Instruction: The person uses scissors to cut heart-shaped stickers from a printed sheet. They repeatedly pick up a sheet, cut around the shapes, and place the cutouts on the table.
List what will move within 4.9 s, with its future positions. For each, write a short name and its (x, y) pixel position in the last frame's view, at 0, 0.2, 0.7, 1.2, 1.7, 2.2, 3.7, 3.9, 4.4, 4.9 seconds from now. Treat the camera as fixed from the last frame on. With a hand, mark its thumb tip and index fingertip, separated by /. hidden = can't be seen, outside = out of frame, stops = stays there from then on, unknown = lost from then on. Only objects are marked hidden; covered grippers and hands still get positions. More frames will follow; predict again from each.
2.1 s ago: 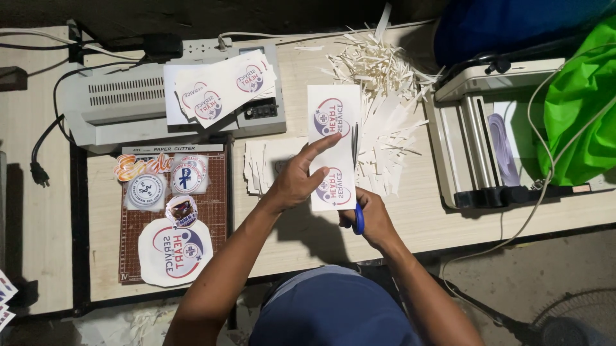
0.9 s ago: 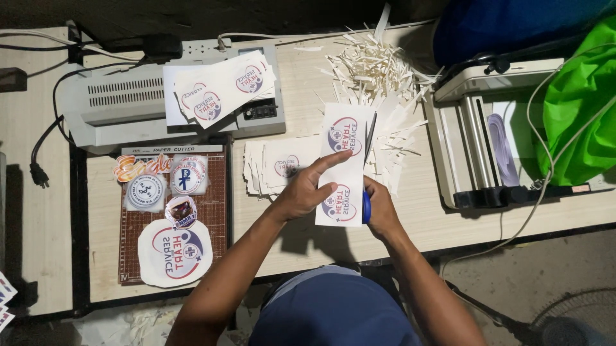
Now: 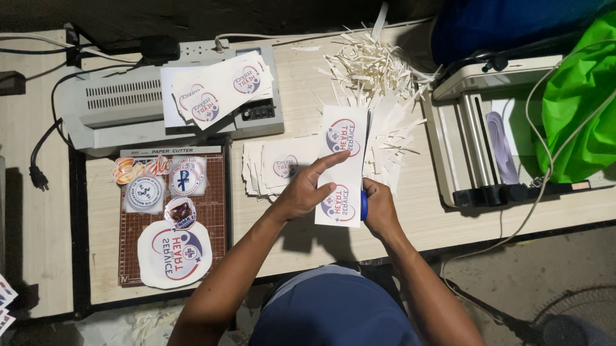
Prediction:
blue-handled scissors: (364, 171) (365, 169) (402, 155) (396, 158) (341, 198) (337, 194) (364, 183) (386, 174) (401, 157) (389, 162)
two-logo heart sticker sheet: (341, 166) (341, 166) (333, 199) (321, 169) (278, 153) (281, 154) (320, 141) (326, 151) (351, 196) (327, 165)
left hand: (332, 188)/(346, 155) (333, 187)/(346, 153) (324, 201)/(346, 185) (344, 195)/(340, 171) (320, 155)/(322, 151) (326, 157)/(329, 158) (356, 153)/(354, 149) (349, 175)/(347, 174) (335, 229)/(336, 225) (293, 174)/(292, 167)
right hand: (347, 191)/(343, 185) (347, 191)/(344, 186) (382, 165)/(376, 170) (371, 169)/(370, 170) (326, 220)/(330, 216) (324, 216)/(327, 218) (348, 196)/(352, 203) (366, 185)/(363, 193) (375, 175)/(381, 168) (365, 174)/(367, 176)

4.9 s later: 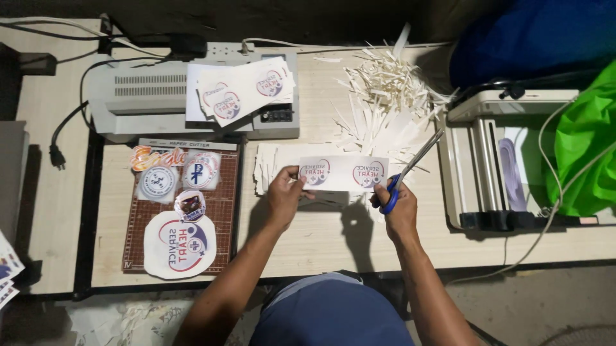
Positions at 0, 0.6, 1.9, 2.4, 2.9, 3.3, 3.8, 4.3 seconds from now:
blue-handled scissors: (402, 176) (379, 181) (381, 193) (378, 198) (378, 199) (377, 193) (384, 171) (407, 166)
two-logo heart sticker sheet: (343, 173) (242, 90) (245, 84) stops
left hand: (307, 179)/(306, 173) (216, 107)/(214, 102) (312, 181)/(306, 154) (312, 188)/(314, 168) (306, 173)/(305, 186) (312, 172)/(311, 186) (313, 181)/(311, 184) (314, 187)/(311, 185)
right hand: (378, 186)/(380, 188) (359, 196)/(359, 198) (363, 206)/(363, 208) (361, 212)/(360, 214) (361, 212)/(359, 214) (359, 204)/(357, 206) (368, 179)/(366, 178) (392, 166)/(388, 166)

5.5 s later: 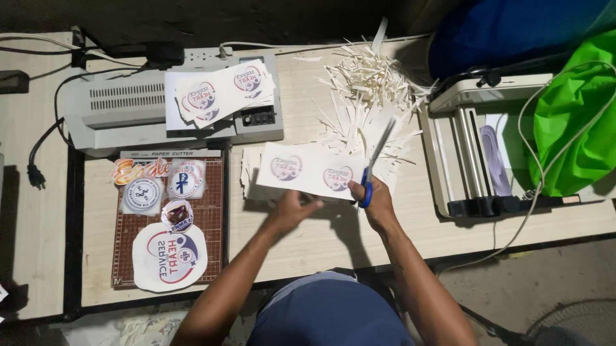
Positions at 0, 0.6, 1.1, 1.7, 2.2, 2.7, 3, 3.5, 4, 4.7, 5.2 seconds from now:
blue-handled scissors: (370, 168) (337, 204) (337, 199) (340, 196) (354, 190) (370, 184) (383, 179) (377, 168) (342, 197) (345, 192) (349, 190)
two-logo heart sticker sheet: (311, 173) (273, 158) (278, 157) (283, 152) (304, 151) (323, 149) (330, 144) (343, 132) (320, 109) (324, 110) (327, 120)
left hand: (324, 203)/(309, 176) (317, 161)/(315, 155) (323, 161)/(319, 153) (328, 158)/(329, 153) (344, 164)/(344, 157) (362, 167)/(358, 162) (352, 181)/(350, 171) (343, 172)/(338, 162) (323, 153)/(320, 145) (328, 154)/(327, 152) (331, 165)/(328, 161)
right hand: (350, 182)/(350, 182) (323, 225)/(326, 220) (323, 222)/(324, 220) (327, 215)/(331, 222) (339, 208)/(339, 212) (351, 197)/(354, 206) (365, 191)/(361, 193) (355, 184)/(357, 184) (328, 220)/(331, 219) (330, 211)/(337, 220) (333, 209)/(337, 215)

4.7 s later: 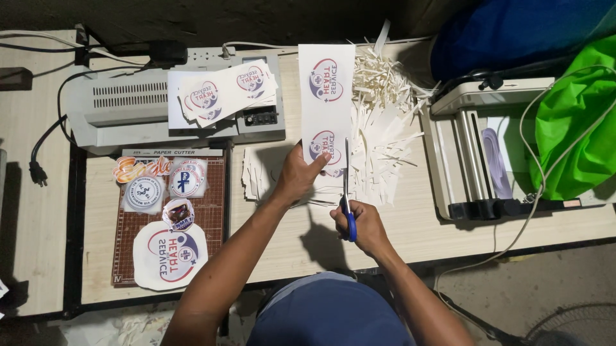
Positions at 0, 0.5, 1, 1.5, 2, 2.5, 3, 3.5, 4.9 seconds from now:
blue-handled scissors: (346, 193) (350, 191) (352, 187) (357, 186) (363, 177) (374, 167) (375, 167) (415, 151) (342, 197)
two-logo heart sticker sheet: (326, 111) (329, 120) (334, 130) (339, 135) (344, 143) (351, 156) (353, 157) (359, 180) (290, 154)
left hand: (330, 155)/(328, 153) (332, 165)/(329, 161) (335, 173)/(333, 166) (339, 179)/(336, 171) (342, 185)/(341, 178) (347, 200)/(345, 192) (350, 201)/(346, 193) (342, 218)/(341, 196) (329, 163)/(331, 160)
right hand: (331, 212)/(337, 220) (334, 210)/(338, 215) (335, 205)/(339, 211) (339, 202)/(345, 209) (344, 191)/(345, 199) (354, 182)/(349, 181) (354, 179)/(351, 180) (390, 161)/(393, 164) (327, 220)/(331, 220)

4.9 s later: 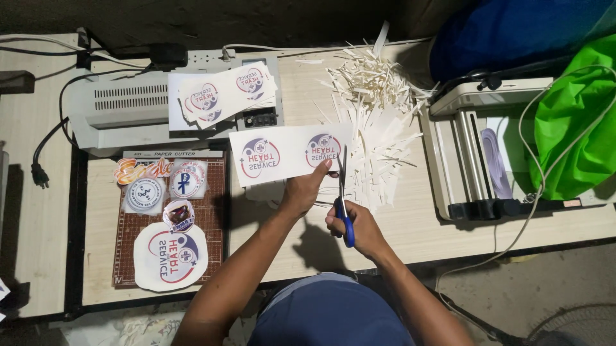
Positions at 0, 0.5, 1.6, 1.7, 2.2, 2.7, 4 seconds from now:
blue-handled scissors: (342, 196) (344, 195) (388, 176) (392, 170) (365, 180) (342, 197) (350, 190)
two-logo heart sticker sheet: (290, 154) (294, 153) (330, 150) (341, 155) (326, 135) (319, 123) (336, 132)
left hand: (328, 162)/(330, 160) (332, 160)/(334, 159) (346, 187)/(347, 184) (344, 195)/(345, 195) (332, 162)/(329, 150) (324, 153)/(320, 136) (334, 164)/(331, 142)
right hand: (326, 219)/(330, 219) (329, 215)/(335, 222) (369, 190)/(364, 189) (370, 187)/(371, 182) (349, 195)/(348, 197) (327, 221)/(330, 220) (334, 211)/(335, 215)

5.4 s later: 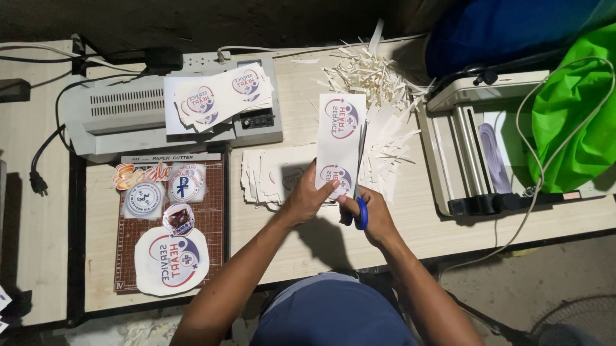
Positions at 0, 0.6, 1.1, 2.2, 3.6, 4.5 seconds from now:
blue-handled scissors: (358, 181) (362, 176) (364, 171) (406, 155) (351, 183) (352, 198)
two-logo heart sticker sheet: (340, 146) (343, 151) (344, 161) (340, 158) (224, 92) (228, 96)
left hand: (338, 181)/(336, 158) (339, 186)/(339, 166) (341, 194)/(343, 175) (301, 169)/(301, 158) (205, 119)/(181, 111) (294, 186)/(285, 166)
right hand: (339, 197)/(340, 204) (341, 193)/(341, 199) (346, 184)/(343, 186) (379, 166)/(384, 166) (340, 200)/(340, 204) (342, 216)/(341, 218)

